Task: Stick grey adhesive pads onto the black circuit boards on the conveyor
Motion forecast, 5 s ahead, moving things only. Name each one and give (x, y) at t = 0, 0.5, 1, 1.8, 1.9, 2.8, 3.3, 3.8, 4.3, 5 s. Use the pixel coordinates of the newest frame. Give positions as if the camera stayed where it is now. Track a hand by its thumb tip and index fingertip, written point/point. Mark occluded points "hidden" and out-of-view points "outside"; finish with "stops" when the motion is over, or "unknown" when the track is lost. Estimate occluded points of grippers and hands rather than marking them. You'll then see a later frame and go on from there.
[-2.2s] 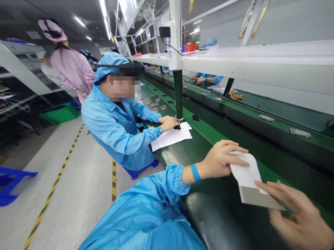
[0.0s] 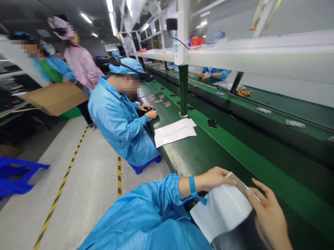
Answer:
white backing sheet with grey adhesive pads: (224, 207) (211, 189) (210, 192) (224, 189) (221, 186) (219, 185) (216, 177) stops
left hand: (240, 184)/(235, 182) (231, 177)/(228, 177) (231, 179)/(225, 180) (236, 180)/(243, 184) (233, 178)/(243, 182) (233, 176)/(239, 181) (234, 173)/(236, 179) stops
right hand: (245, 183)/(249, 178) (236, 179)/(241, 167) (236, 182)/(233, 168) (230, 138)/(240, 128) (222, 136)/(232, 125) (235, 148)/(238, 135) (246, 143)/(257, 135) (244, 145)/(251, 137) (249, 149)/(257, 139) (255, 155)/(265, 145)

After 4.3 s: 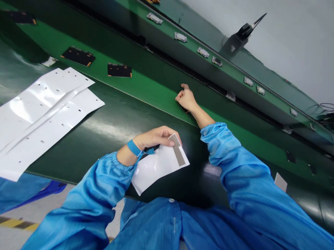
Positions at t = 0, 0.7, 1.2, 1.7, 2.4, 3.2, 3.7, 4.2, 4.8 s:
white backing sheet with grey adhesive pads: (160, 164) (159, 163) (162, 166) (160, 165) (161, 165) (160, 165) (161, 147) (161, 151) (161, 151)
left hand: (178, 147)/(179, 147) (177, 148)/(179, 147) (177, 151)/(181, 149) (177, 149)/(181, 149) (179, 150)/(182, 150) (178, 149)/(181, 149) (172, 121)/(169, 122) (173, 123)/(169, 127) (174, 125)/(172, 127)
right hand: (176, 99)/(180, 85) (182, 103)/(186, 90) (189, 104)/(198, 90) (142, 87)/(143, 89) (148, 93)/(145, 96) (157, 98)/(155, 100) (172, 115)/(172, 117) (176, 118)/(177, 121) (173, 105)/(173, 99)

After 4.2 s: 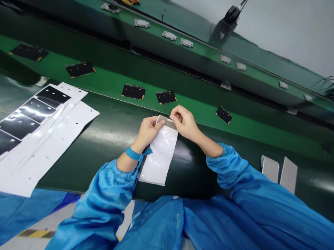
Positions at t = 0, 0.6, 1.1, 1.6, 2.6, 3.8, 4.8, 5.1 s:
white backing sheet with grey adhesive pads: (160, 151) (161, 151) (161, 161) (161, 162) (163, 167) (162, 168) (159, 149) (158, 150)
left hand: (168, 122)/(166, 127) (170, 123)/(168, 126) (177, 136)/(176, 139) (178, 138)/(176, 139) (180, 143)/(177, 146) (179, 143)/(178, 146) (165, 120)/(162, 125) (166, 121)/(163, 126)
right hand: (171, 117)/(172, 119) (167, 104)/(165, 98) (143, 99)/(138, 92) (150, 101)/(144, 94) (131, 88)/(132, 87) (134, 98)/(135, 95) (165, 114)/(166, 117) (164, 115)/(162, 112)

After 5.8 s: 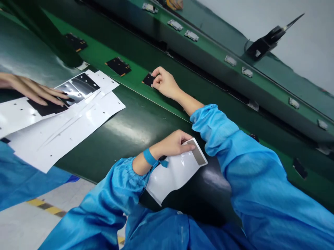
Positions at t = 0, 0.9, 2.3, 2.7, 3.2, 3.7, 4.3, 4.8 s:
left hand: (198, 150)/(194, 152) (199, 156)/(195, 159) (193, 132)/(190, 133) (196, 136)/(193, 137) (196, 137)/(192, 137) (197, 139)/(195, 140) (199, 143)/(197, 145) (199, 144)/(198, 145)
right hand: (151, 86)/(153, 78) (151, 86)/(153, 79) (179, 100)/(184, 92) (175, 98)/(180, 91) (181, 102)/(182, 94) (203, 85)/(208, 84) (164, 95)/(165, 95) (170, 99)/(171, 98)

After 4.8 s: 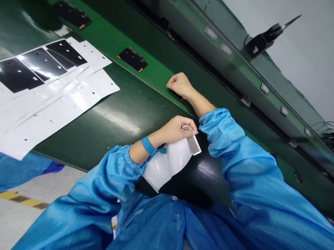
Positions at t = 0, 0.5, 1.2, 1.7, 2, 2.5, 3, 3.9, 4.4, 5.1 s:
white backing sheet with grey adhesive pads: (170, 158) (170, 154) (173, 151) (169, 155) (170, 158) (169, 158) (170, 158) (174, 148) (168, 144) (168, 145)
left hand: (197, 133)/(195, 135) (190, 120)/(187, 121) (183, 114)/(182, 115) (189, 125)/(190, 127) (190, 130)/(193, 132) (189, 131)/(192, 133) (190, 131)/(192, 133) (185, 118)/(183, 110) (187, 118)/(182, 117) (186, 120)/(180, 118)
right hand: (168, 87)/(169, 86) (174, 91)/(179, 92) (186, 115)/(188, 116) (148, 77)/(154, 76) (149, 80)/(152, 80) (155, 86)/(157, 84) (164, 91)/(164, 91) (188, 122)/(187, 121) (191, 121)/(189, 121) (195, 122)/(193, 122)

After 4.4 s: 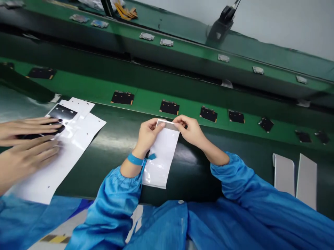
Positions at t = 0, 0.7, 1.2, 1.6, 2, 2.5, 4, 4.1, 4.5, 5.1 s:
white backing sheet with grey adhesive pads: (161, 153) (161, 154) (160, 156) (160, 157) (161, 163) (162, 166) (167, 176) (169, 177) (174, 178) (169, 178)
left hand: (168, 124)/(166, 124) (169, 126)/(165, 126) (172, 128)/(168, 128) (173, 129)/(170, 128) (180, 140)/(178, 139) (181, 143)/(182, 141) (187, 163)/(188, 156) unknown
right hand: (175, 125)/(174, 125) (178, 125)/(178, 125) (180, 126)/(180, 123) (181, 127)/(179, 121) (153, 105)/(153, 95) (153, 108)/(147, 100) (106, 91)/(109, 90) (96, 90)/(98, 89) (101, 94)/(101, 92) (112, 95)/(109, 92)

